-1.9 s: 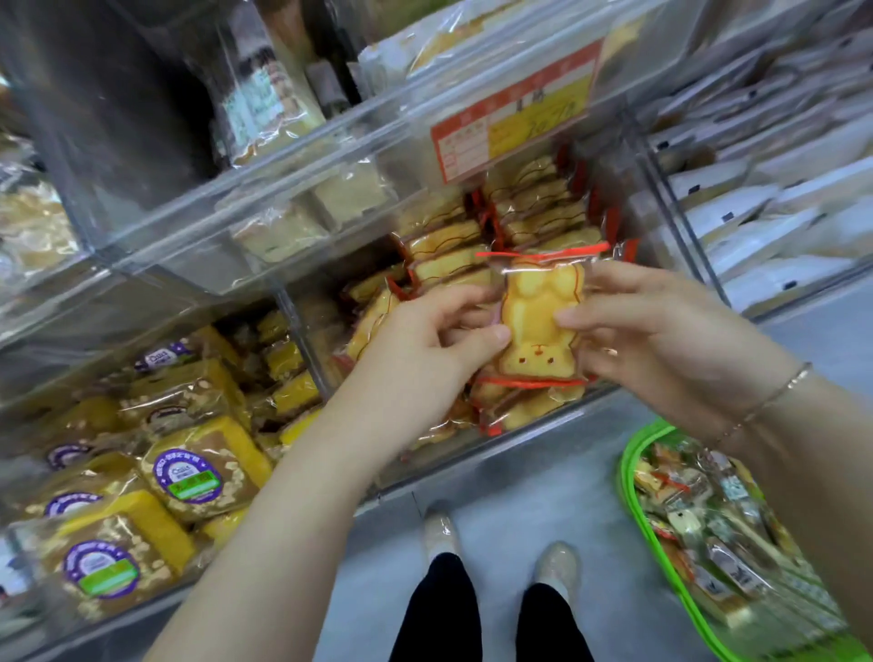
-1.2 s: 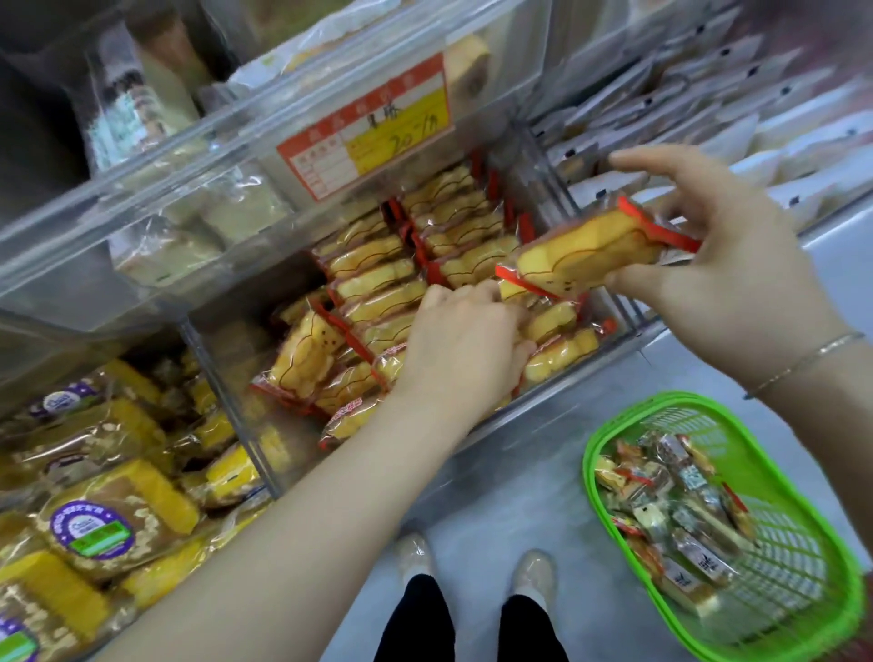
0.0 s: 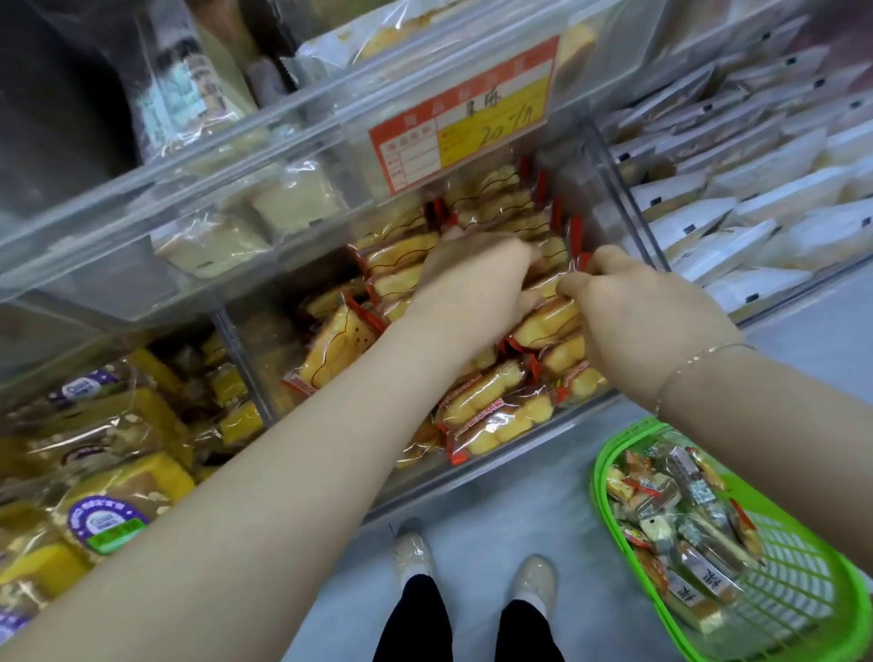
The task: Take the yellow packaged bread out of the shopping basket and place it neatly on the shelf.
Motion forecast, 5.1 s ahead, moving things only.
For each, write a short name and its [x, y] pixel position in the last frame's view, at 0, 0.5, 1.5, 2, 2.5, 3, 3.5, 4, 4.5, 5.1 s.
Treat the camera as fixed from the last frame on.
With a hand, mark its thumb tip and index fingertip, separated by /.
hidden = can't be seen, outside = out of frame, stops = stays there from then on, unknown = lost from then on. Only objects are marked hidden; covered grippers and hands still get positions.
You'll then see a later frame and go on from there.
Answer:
yellow bear-shaped bread in red-edged wrapper: [548, 322] [551, 318] [532, 298] [543, 287] [541, 290] [552, 273] [552, 272] [541, 280] stops
yellow bear-shaped bread in red-edged wrapper: [336, 348] [336, 348] [336, 348] [336, 348] [336, 348] [336, 348] [336, 348] [336, 348] [349, 323] [340, 309]
left hand: [548, 284]/[543, 261] [546, 270]/[547, 261] [505, 293]/[506, 227] [532, 268]/[557, 224] [519, 291]/[535, 270] [559, 317]/[548, 294] [540, 315]/[538, 303] [553, 356]/[549, 335] [332, 355]/[322, 280] [307, 341]/[314, 266]
right hand: [601, 312]/[570, 290] [565, 308]/[569, 284] [576, 320]/[547, 299] [590, 363]/[572, 349] [591, 310]/[579, 298] [609, 299]/[606, 316] [609, 286]/[600, 316] [586, 333]/[567, 322] [385, 371]/[360, 336] [404, 418]/[415, 395]

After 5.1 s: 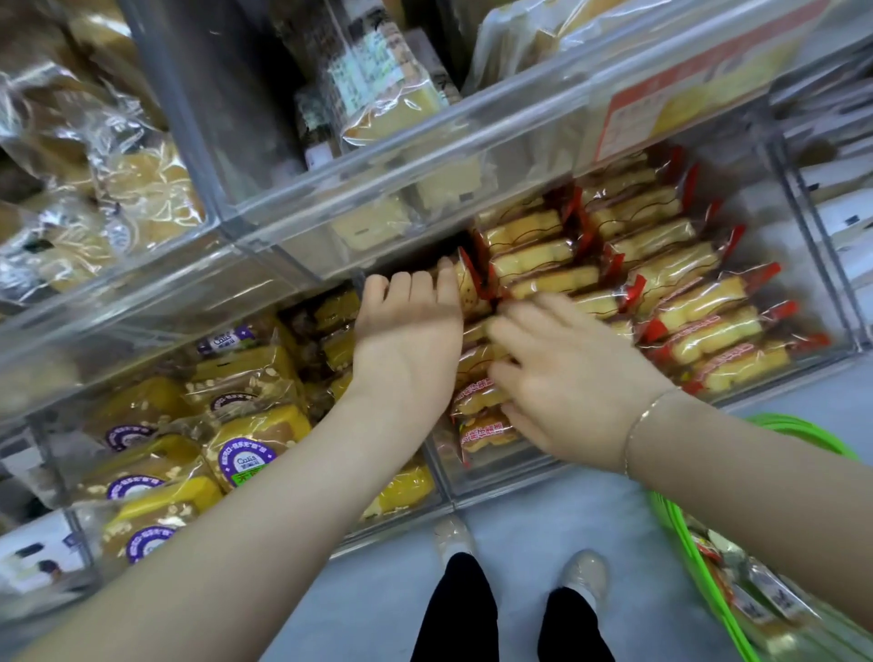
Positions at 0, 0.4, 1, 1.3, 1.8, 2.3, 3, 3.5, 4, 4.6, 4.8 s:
yellow bear-shaped bread in red-edged wrapper: [461, 284] [490, 279] [465, 258] [469, 285] [469, 327] [497, 328] [485, 303] hidden hidden [491, 318] [491, 318]
left hand: [430, 313]/[440, 240] [477, 300]/[482, 257] [432, 311]/[436, 249] [418, 359]/[429, 282] [463, 347]/[459, 279] [480, 336]/[461, 286] [429, 335]/[450, 319] unknown
right hand: [520, 395]/[529, 374] [520, 393]/[529, 390] [504, 243]/[468, 203] [488, 252]/[459, 211] [502, 310]/[468, 267] [515, 294]/[501, 238] [505, 329]/[493, 248] [516, 319]/[497, 249] [568, 310]/[549, 256] [622, 389]/[596, 324] [635, 366]/[608, 293]

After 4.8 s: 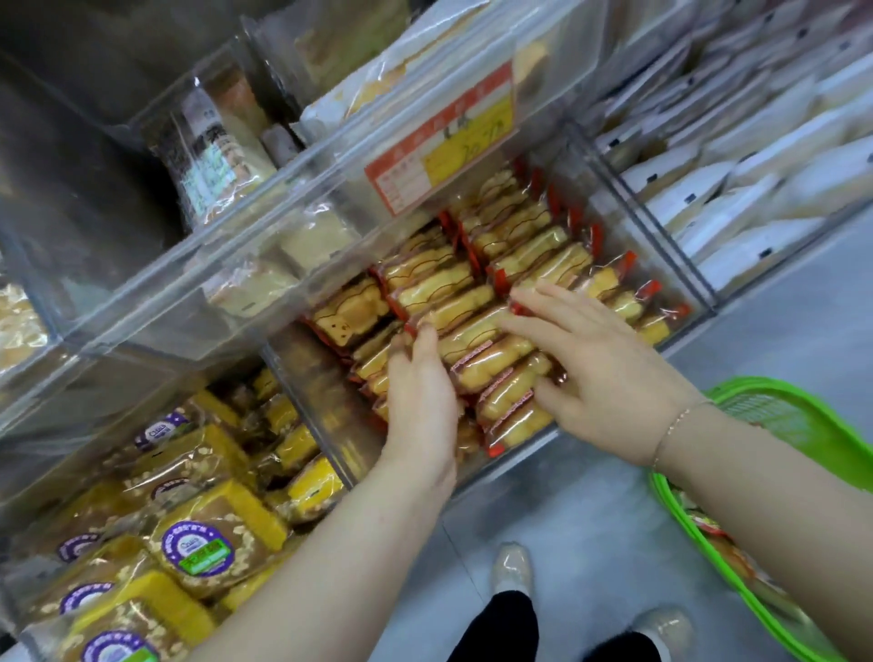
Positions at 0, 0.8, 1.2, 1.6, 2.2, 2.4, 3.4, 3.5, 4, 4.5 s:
yellow bear-shaped bread in red-edged wrapper: hidden hidden [711, 465] [711, 475] [708, 475] [703, 480] outside outside [445, 444] [249, 518]
yellow bear-shaped bread in red-edged wrapper: hidden hidden [713, 492] [713, 492] [713, 492] [697, 499] outside outside hidden hidden
yellow bear-shaped bread in red-edged wrapper: hidden [734, 557] [734, 557] [734, 557] [724, 553] [721, 548] outside outside hidden hidden
yellow bear-shaped bread in red-edged wrapper: hidden [853, 517] [845, 513] [833, 501] [825, 596] [814, 595] outside outside hidden hidden
left hand: [429, 320]/[428, 310] [720, 488]/[728, 458] [684, 485]/[709, 434] [697, 486]/[703, 456] [690, 479]/[690, 464] [689, 503]/[706, 465] outside outside [431, 420]/[423, 307] [232, 481]/[330, 433]
right hand: [529, 370]/[490, 309] [839, 582]/[844, 587] [847, 529]/[872, 516] [829, 495]/[846, 501] [759, 573]/[738, 545] [750, 564]/[738, 539] outside outside unknown

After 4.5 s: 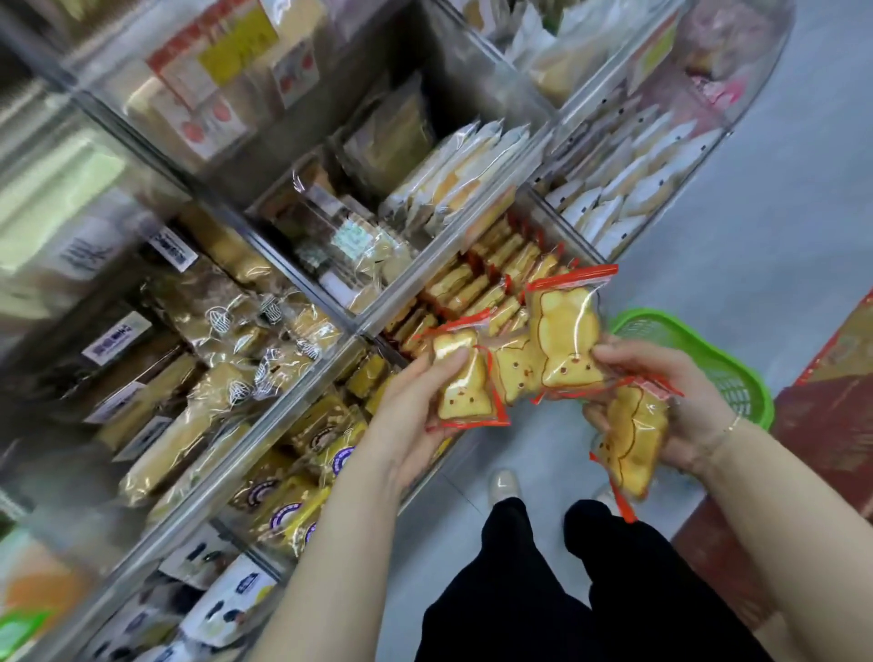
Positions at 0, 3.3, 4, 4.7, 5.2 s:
yellow bear-shaped bread in red-edged wrapper: [462, 378] hidden [404, 311] stops
yellow bear-shaped bread in red-edged wrapper: [567, 336] [502, 276] [478, 309] [422, 318] [425, 314]
yellow bear-shaped bread in red-edged wrapper: [634, 437] [555, 317] [538, 347] [514, 314] [493, 320]
left hand: [471, 355]/[478, 344] [403, 318]/[394, 298] [476, 323]/[472, 315] [421, 342]/[415, 325] [431, 337]/[414, 308]
right hand: [594, 360]/[584, 359] [512, 290]/[506, 283] [490, 326]/[477, 317] [500, 265]/[495, 282] [498, 302]/[500, 292]

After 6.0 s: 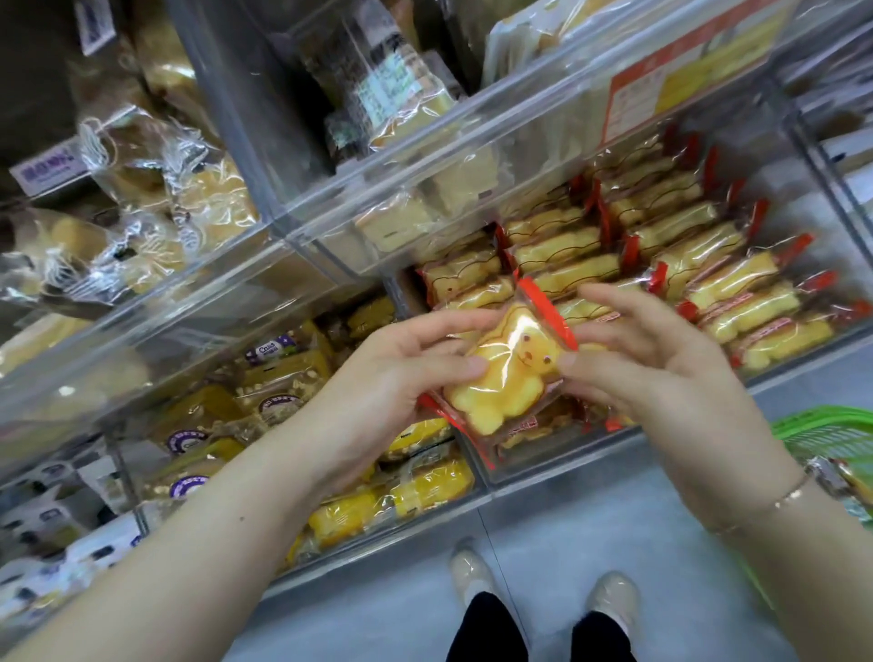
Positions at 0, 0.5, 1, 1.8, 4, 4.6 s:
yellow bear-shaped bread in red-edged wrapper: [506, 371] [504, 345] [503, 361] [521, 355] [513, 352] [532, 354]
left hand: [490, 369]/[508, 320] [504, 366]/[480, 322] [467, 409]/[449, 383] [478, 350]/[468, 299] [517, 345]/[476, 256] [520, 365]/[489, 252]
right hand: [549, 356]/[570, 281] [514, 383]/[519, 321] [547, 373]/[521, 345] [488, 396]/[493, 387] [512, 338]/[506, 340] [548, 221]/[541, 166]

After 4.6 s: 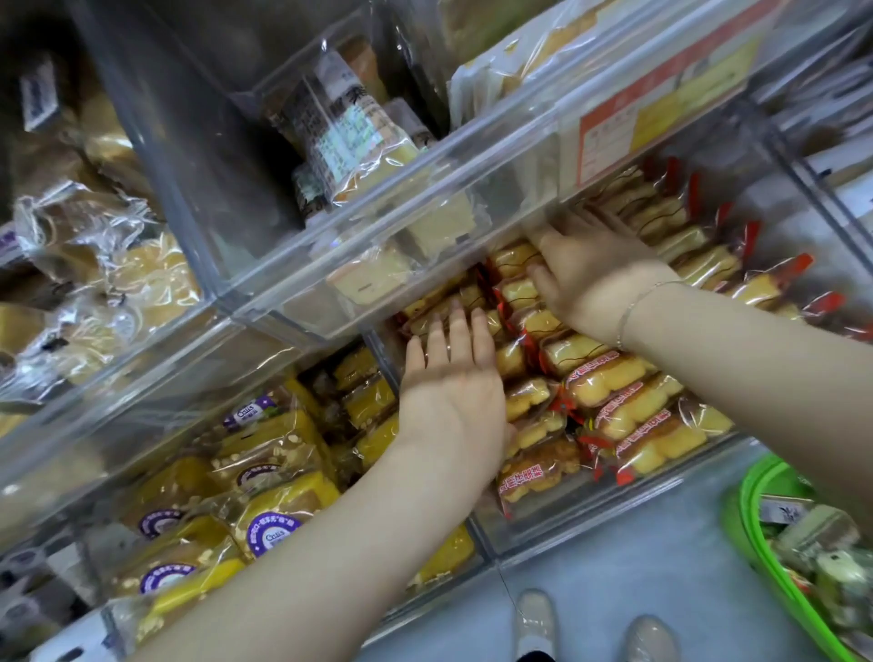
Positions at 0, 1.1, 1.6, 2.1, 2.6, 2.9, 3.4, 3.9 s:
left hand: [517, 410]/[473, 293] [510, 359]/[488, 265] [542, 299]/[534, 245] [606, 289]/[589, 245] [584, 267]/[559, 210] [572, 266]/[552, 205] [550, 350]/[530, 292] [478, 416]/[500, 356]
right hand: [532, 256]/[519, 201] [608, 280]/[584, 262] [595, 255]/[587, 231] [645, 254]/[610, 187] [599, 249]/[574, 207] [622, 286]/[605, 250] [641, 388]/[612, 343] [623, 404]/[599, 373]

